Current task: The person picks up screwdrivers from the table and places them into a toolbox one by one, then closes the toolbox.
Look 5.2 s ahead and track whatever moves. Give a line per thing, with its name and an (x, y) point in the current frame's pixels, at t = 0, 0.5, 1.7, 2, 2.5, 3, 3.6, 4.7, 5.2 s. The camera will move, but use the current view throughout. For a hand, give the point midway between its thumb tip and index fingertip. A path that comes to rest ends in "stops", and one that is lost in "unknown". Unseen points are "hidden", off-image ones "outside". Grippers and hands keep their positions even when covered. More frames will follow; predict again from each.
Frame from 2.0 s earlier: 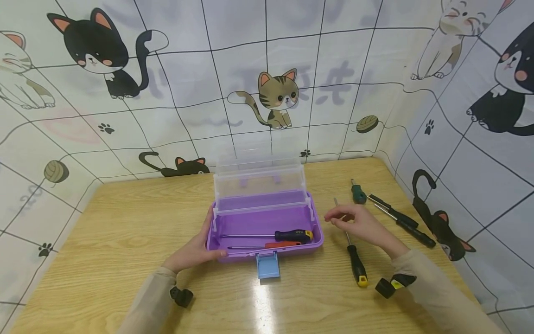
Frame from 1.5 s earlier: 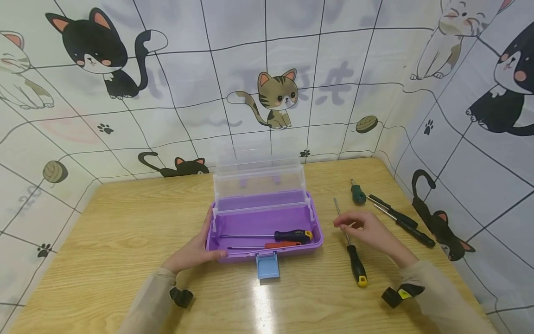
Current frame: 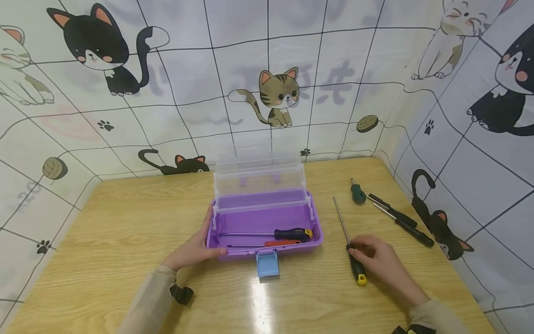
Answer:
long screwdriver with black and yellow handle: (350, 246) (346, 242) (348, 228) (348, 226) (348, 224) (349, 222) (349, 218) (360, 205) (363, 199)
right hand: (352, 247) (349, 246) (357, 233) (359, 231) (359, 226) (360, 224) (360, 220) (371, 207) (373, 202)

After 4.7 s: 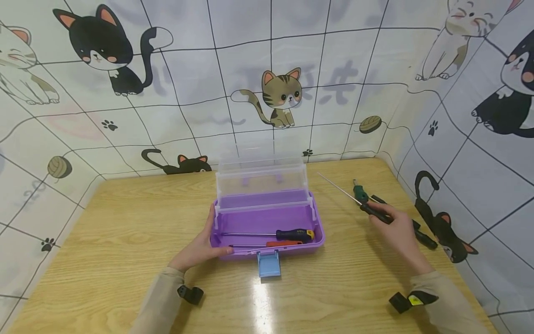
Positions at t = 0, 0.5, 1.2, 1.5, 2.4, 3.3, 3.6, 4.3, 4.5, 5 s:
long screwdriver with black and yellow handle: (362, 206) (365, 200) (364, 197) (361, 196) (346, 196) (336, 198) (331, 199) (322, 202) (319, 203) (312, 207)
right hand: (373, 209) (376, 204) (374, 201) (371, 200) (359, 199) (348, 200) (345, 200) (336, 204) (332, 206) (324, 209)

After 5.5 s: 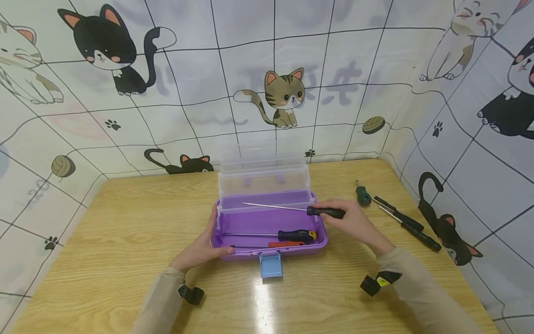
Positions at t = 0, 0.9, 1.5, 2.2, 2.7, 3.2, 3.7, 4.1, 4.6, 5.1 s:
long screwdriver with black and yellow handle: (308, 211) (289, 219) (283, 221) (279, 226) (275, 215) stops
right hand: (321, 211) (301, 219) (294, 222) (293, 221) (305, 220) (314, 218) (321, 216) (322, 215) (326, 213) (336, 209)

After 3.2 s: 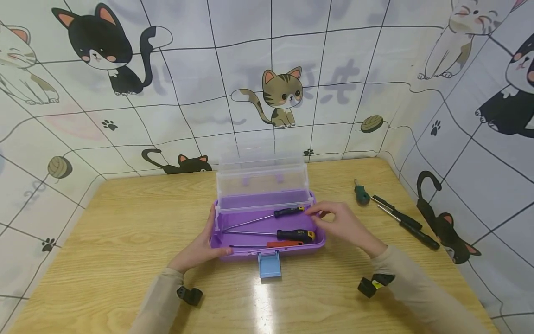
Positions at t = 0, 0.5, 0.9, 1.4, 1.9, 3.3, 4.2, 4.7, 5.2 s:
right hand: (313, 217) (319, 215) (321, 215) (325, 212) (335, 208) (356, 196) (365, 191) stops

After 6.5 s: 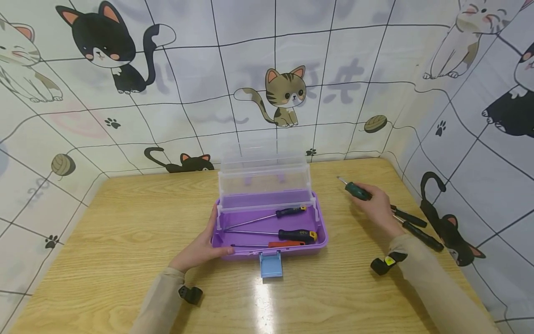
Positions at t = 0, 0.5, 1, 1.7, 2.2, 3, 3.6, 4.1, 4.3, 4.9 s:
stubby green screwdriver: (355, 189) (350, 189) (345, 190) (343, 188) (343, 185) (339, 177) (334, 172) (324, 170) (320, 170) (309, 167)
right hand: (359, 190) (352, 190) (347, 190) (344, 188) (344, 184) (341, 177) (335, 172) (326, 170) (323, 169) (311, 167)

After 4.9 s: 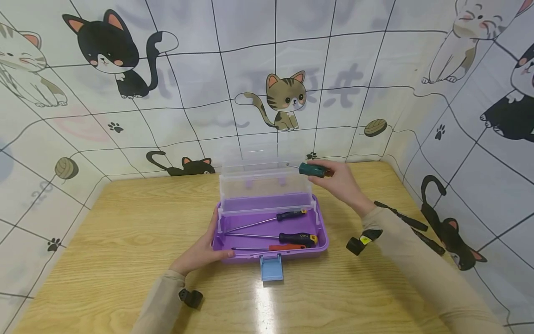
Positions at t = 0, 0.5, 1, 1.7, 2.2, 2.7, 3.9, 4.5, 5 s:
stubby green screwdriver: (310, 170) (292, 169) (280, 167) (268, 165) (263, 166) stops
right hand: (312, 170) (295, 169) (282, 168) (270, 166) (266, 166) (264, 161) (307, 170) (332, 178) (349, 183)

